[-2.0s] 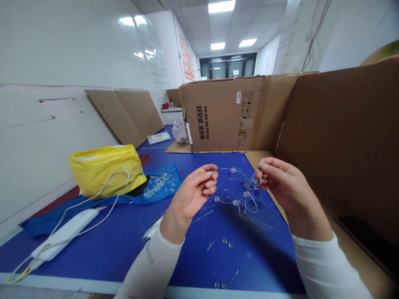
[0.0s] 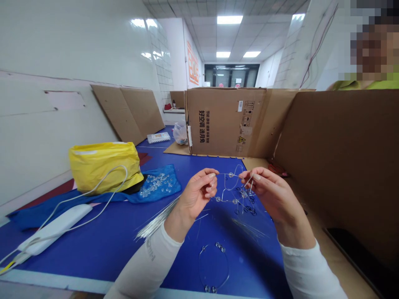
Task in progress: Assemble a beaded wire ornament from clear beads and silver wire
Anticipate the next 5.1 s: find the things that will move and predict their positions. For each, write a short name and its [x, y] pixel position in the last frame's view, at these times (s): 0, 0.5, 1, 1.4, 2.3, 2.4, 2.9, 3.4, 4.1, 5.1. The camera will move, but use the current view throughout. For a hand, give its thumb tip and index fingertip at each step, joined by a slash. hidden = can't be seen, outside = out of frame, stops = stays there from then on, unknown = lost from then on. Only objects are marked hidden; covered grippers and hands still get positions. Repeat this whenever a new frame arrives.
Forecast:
silver wire strung with clear beads: [232, 189] [231, 190] [230, 194] [229, 195] [229, 197] [229, 197] [230, 201] [231, 204] [231, 205] [232, 209]
left hand: [217, 176]/[217, 174] [217, 176]/[215, 174] [219, 179]/[218, 178] [224, 181]/[229, 182] [227, 188]/[227, 184] [226, 186]/[228, 184] [227, 193]/[225, 190] [228, 192]/[231, 192] [229, 193]/[232, 190] [231, 193]/[228, 193]
right hand: [253, 173]/[251, 178] [253, 174]/[250, 179] [250, 178]/[249, 181] [241, 184]/[241, 187] [236, 185]/[237, 188] [236, 184]/[236, 187] [241, 180]/[242, 182] [242, 178]/[243, 182] [237, 181]/[238, 188] [240, 179]/[240, 183]

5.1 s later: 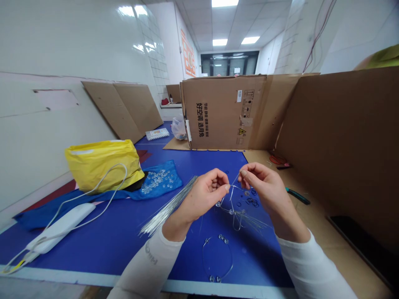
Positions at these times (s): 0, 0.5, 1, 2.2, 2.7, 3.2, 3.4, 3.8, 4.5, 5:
silver wire strung with clear beads: [233, 203] [234, 206] [234, 210] [236, 212] [232, 213] [226, 193] [226, 193] [232, 208] [238, 213] [238, 213]
left hand: [231, 186]/[228, 186] [233, 190]/[236, 188] [234, 191]/[235, 192] [236, 195]/[236, 197] [234, 193]/[233, 196] [223, 176]/[223, 178] [224, 177]/[225, 180] [234, 189]/[233, 193] [238, 198]/[237, 200] [238, 194]/[237, 198]
right hand: [240, 171]/[241, 176] [238, 172]/[239, 178] [240, 173]/[237, 177] [237, 177]/[240, 183] [236, 176]/[235, 182] [240, 172]/[237, 175] [239, 173]/[236, 175] [233, 175]/[229, 174] [236, 181]/[242, 189] [237, 178]/[244, 190]

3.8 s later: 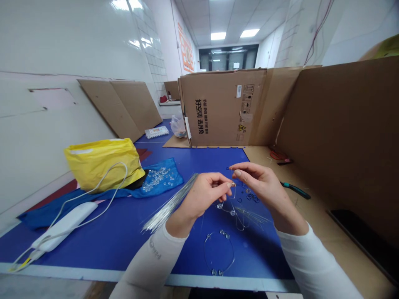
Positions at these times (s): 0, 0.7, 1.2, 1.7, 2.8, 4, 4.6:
silver wire strung with clear beads: [233, 204] [239, 209] [239, 208] [240, 211] [240, 210] [238, 210] [233, 203]
left hand: [235, 185]/[234, 189] [239, 194]/[238, 196] [239, 190]/[237, 194] [240, 191]/[238, 193] [240, 191]/[239, 194] [241, 190]/[237, 192] [234, 185]/[230, 189]
right hand: [233, 171]/[230, 170] [237, 177]/[243, 185] [237, 174]/[245, 185] [237, 172]/[242, 181] [237, 172]/[244, 183] [236, 171]/[241, 181] [231, 177]/[232, 180]

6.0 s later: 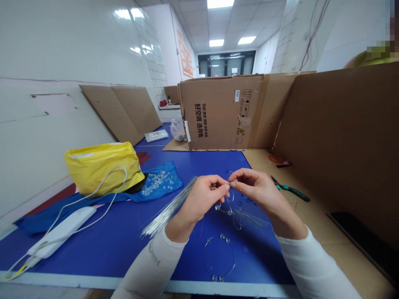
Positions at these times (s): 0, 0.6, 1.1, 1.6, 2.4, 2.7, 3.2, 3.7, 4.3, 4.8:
silver wire strung with clear beads: [229, 203] [229, 202] [231, 207] [233, 205] [234, 204] [234, 203] [233, 204] [230, 203] [227, 192] [224, 192]
green-handled needle-nose pliers: [287, 191] [287, 191] [287, 191] [287, 191] [287, 191] [287, 191] [287, 191] [287, 191] [283, 191] [286, 183]
left hand: [231, 187]/[230, 192] [230, 186]/[229, 192] [229, 185]/[227, 191] [233, 188]/[230, 192] [233, 188]/[231, 191] [234, 188]/[231, 191] [234, 189]/[231, 192] [231, 185]/[230, 189] [226, 181]/[226, 184] [224, 181]/[224, 183]
right hand: [231, 183]/[231, 184] [228, 181]/[228, 183] [228, 182]/[229, 185] [229, 183]/[232, 187] [230, 181]/[234, 187] [229, 180]/[233, 186] [230, 180]/[233, 187] [235, 171]/[231, 173] [280, 197]/[285, 187] [281, 188]/[284, 185]

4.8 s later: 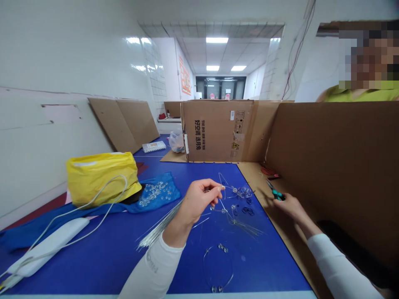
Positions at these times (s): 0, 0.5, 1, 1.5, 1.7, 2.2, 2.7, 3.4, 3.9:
green-handled needle-nose pliers: [277, 194] [262, 182] [247, 202] [250, 202] stops
right hand: [273, 199]/[276, 197] [260, 194]/[256, 180] [251, 205]/[247, 193] [258, 207]/[252, 195] [259, 207]/[252, 195] [268, 205]/[253, 195] [266, 207]/[252, 195] [266, 210]/[253, 195] [266, 210]/[253, 195]

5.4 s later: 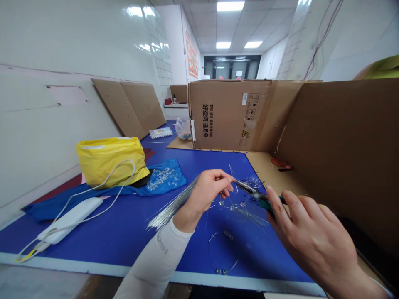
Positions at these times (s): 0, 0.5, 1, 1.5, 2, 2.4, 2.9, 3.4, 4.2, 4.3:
right hand: [280, 208]/[268, 188] [279, 206]/[268, 186] [280, 205]/[268, 185] [272, 207]/[272, 187] [275, 210]/[273, 189] [268, 209]/[267, 188] [273, 209]/[269, 189] [281, 210]/[267, 190] [285, 212]/[268, 190] [286, 212]/[269, 190]

